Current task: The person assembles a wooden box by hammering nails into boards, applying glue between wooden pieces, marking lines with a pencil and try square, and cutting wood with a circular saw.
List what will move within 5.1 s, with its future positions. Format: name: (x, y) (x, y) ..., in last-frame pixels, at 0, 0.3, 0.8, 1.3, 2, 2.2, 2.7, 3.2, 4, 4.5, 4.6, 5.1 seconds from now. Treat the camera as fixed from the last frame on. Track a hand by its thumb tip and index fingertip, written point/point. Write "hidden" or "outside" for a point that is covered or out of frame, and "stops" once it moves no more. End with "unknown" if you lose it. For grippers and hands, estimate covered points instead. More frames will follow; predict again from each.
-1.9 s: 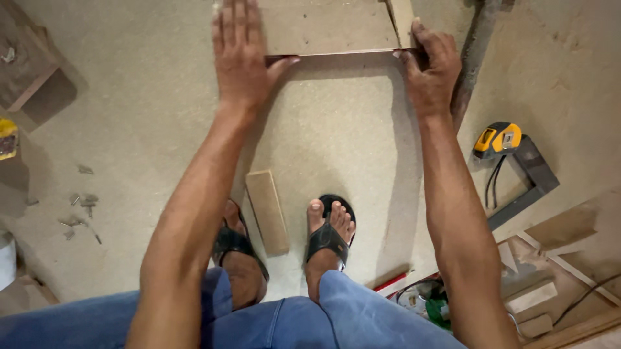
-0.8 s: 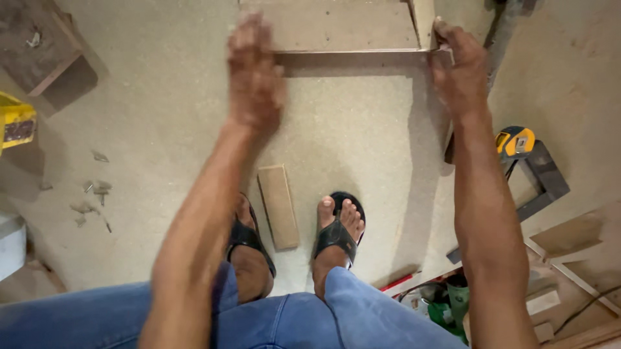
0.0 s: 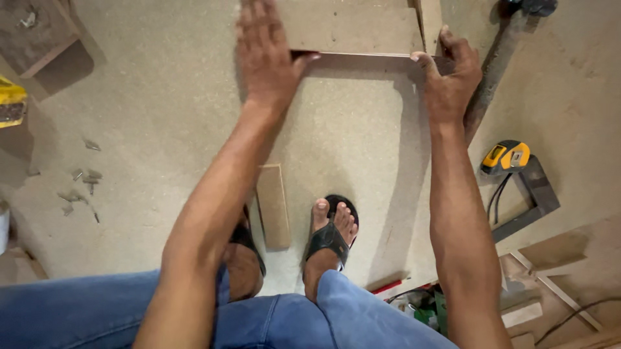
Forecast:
wooden box panel with edge strips: (344, 15) (342, 12) outside outside outside (327, 16) (329, 3) outside outside (291, 68) (307, 92) (321, 128)
short flat wooden strip: (273, 207) (273, 207) (273, 207) (273, 207) (273, 207) (273, 207) (273, 207) (273, 207) (368, 100) (412, 87) (407, 77) (385, 64)
left hand: (319, 60)/outside (269, 53)/(261, 3) (241, 48)/(247, 4) outside outside (263, 40)/(222, 30) (231, 22)/outside (287, 51)/(286, 53) outside (289, 142)/(284, 119) (312, 170)/(308, 148) (315, 74)/(301, 39)
right hand: (411, 52)/(441, 35) (408, 51)/(436, 34) (412, 50)/(436, 31) (420, 42)/(438, 36) (428, 40)/(443, 28) (438, 24)/outside (329, 86)/(393, 52) outside (352, 137)/(376, 102) (393, 114)/(422, 83) (389, 111)/(415, 76) (359, 106)/(359, 56)

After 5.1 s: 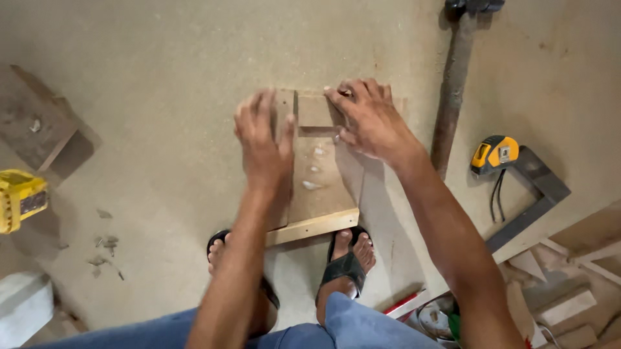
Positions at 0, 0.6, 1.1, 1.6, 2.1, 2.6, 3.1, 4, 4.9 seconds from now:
wooden box panel with edge strips: (309, 167) (308, 154) (319, 160) stops
short flat wooden strip: (344, 110) (339, 52) (360, 71) (363, 84) (365, 85) (361, 87) (359, 90) (355, 96) (354, 93)
left hand: (292, 120)/(272, 94) (319, 108)/(303, 82) (331, 124)/(306, 85) (333, 123)/(307, 86) (331, 124)/(306, 86) (325, 126)/(306, 87) (324, 128)/(304, 87) stops
right hand: (342, 135)/(330, 92) (342, 123)/(331, 82) (383, 104)/(379, 93) (382, 104)/(378, 93) (379, 104)/(373, 93) stops

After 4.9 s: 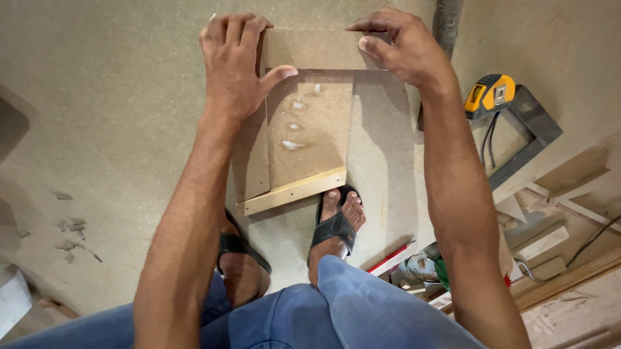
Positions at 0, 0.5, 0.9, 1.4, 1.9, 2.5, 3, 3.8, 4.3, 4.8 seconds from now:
wooden box panel with edge strips: (293, 121) (292, 123) (292, 123) (292, 123) (291, 122) (289, 124) (290, 123) (288, 126) (289, 124) (276, 129)
short flat wooden strip: (323, 49) (323, 52) (324, 55) (324, 55) (324, 53) (322, 53) (322, 52) (322, 56) (321, 55) (275, 59)
left hand: (296, 77)/(265, 26) (297, 77)/(267, 26) (293, 76)/(266, 27) (292, 79)/(263, 26) (289, 74)/(265, 24) (289, 75)/(263, 23) (291, 75)/(261, 21) (277, 54)/(258, 21) (279, 53)/(259, 21) (252, 46)/(221, 1)
right hand: (362, 43)/(352, 29) (360, 45)/(352, 31) (360, 44)/(353, 31) (359, 44)/(353, 30) (360, 44)/(352, 32) (358, 43)/(351, 29) (359, 43)/(352, 29) (359, 44)/(349, 30) (359, 38)/(355, 24) (378, 90)/(393, 68)

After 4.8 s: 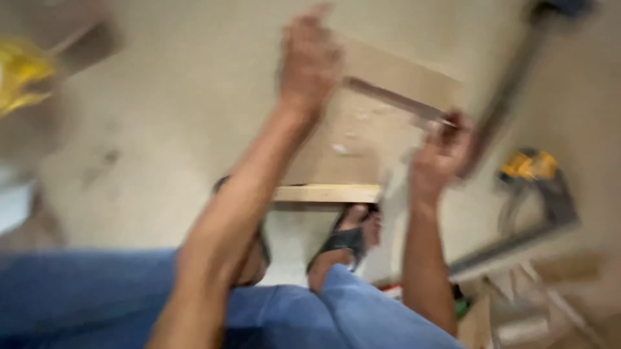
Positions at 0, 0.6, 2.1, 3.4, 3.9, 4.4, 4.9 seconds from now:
wooden box panel with edge strips: (340, 131) (338, 119) (338, 119) (411, 146) (398, 136) (426, 139) (433, 125)
short flat wooden strip: (400, 82) (400, 82) (400, 82) (573, 102) (529, 75) (554, 77) (529, 42)
red pencil: (388, 288) (388, 288) (388, 288) (388, 288) (388, 288) (480, 245) (492, 119)
left hand: (337, 55)/(329, 11) (201, 46)/(196, 61) unknown
right hand: (437, 123)/(456, 108) (389, 95)/(397, 74) (445, 114)/(452, 102) (441, 145)/(444, 144) (473, 242)/(474, 247) (469, 233)/(469, 225) (523, 92)/(508, 78)

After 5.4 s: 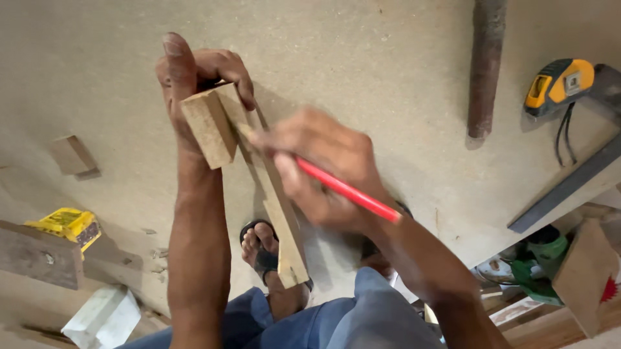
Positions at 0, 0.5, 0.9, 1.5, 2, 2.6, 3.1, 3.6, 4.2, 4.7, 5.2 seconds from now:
wooden box panel with edge strips: (267, 184) (264, 188) (260, 187) (279, 192) (357, 207) stops
short flat wooden strip: (209, 126) (208, 127) (202, 126) (257, 109) (329, 43) (445, 17) (597, 216) (475, 203) (534, 211) (543, 204) (543, 197)
red pencil: (325, 177) (295, 143) (286, 156) (410, 209) (513, 210) (572, 244) (609, 342) (510, 347) (494, 283) (496, 264) (480, 241)
black metal try square: (609, 147) (609, 147) (609, 147) (609, 147) (609, 147) (616, 141) outside (603, 294) (550, 221) (553, 202) (549, 191)
left hand: (161, 45)/(238, 96) (164, 49)/(234, 95) (157, 45)/(233, 97) (224, 43)/(271, 81) (351, 22)/outside (436, 64)/(433, 24) (569, 277)/(597, 218) (454, 225)/(517, 216) (511, 222)/(615, 217) (532, 214)/(617, 210) (529, 209)/(618, 207)
right hand: (280, 152)/(252, 131) (264, 124)/(235, 94) (260, 138)/(240, 107) (380, 184)/(365, 162) (504, 190)/(511, 163) (553, 219)/(578, 221) (581, 307)/(575, 314) (500, 313)/(502, 316) (484, 259)/(491, 266) (482, 240)/(500, 248) (451, 239)/(473, 228)

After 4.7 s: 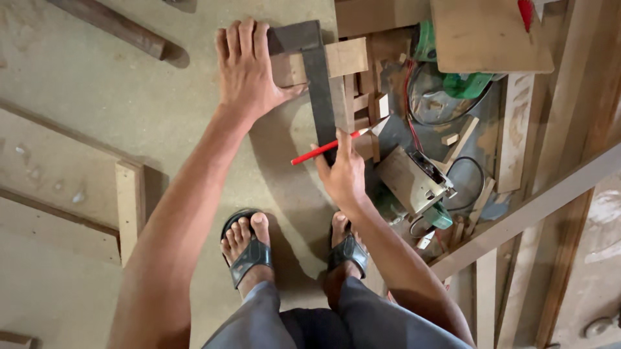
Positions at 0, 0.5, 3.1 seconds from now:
red pencil: (332, 145) (276, 168) (238, 180)
green circular saw with wooden base plate: (471, 48) (471, 48) (318, 127)
right hand: (312, 148)/(336, 126) (288, 185)/(274, 164) (378, 107)/(375, 116)

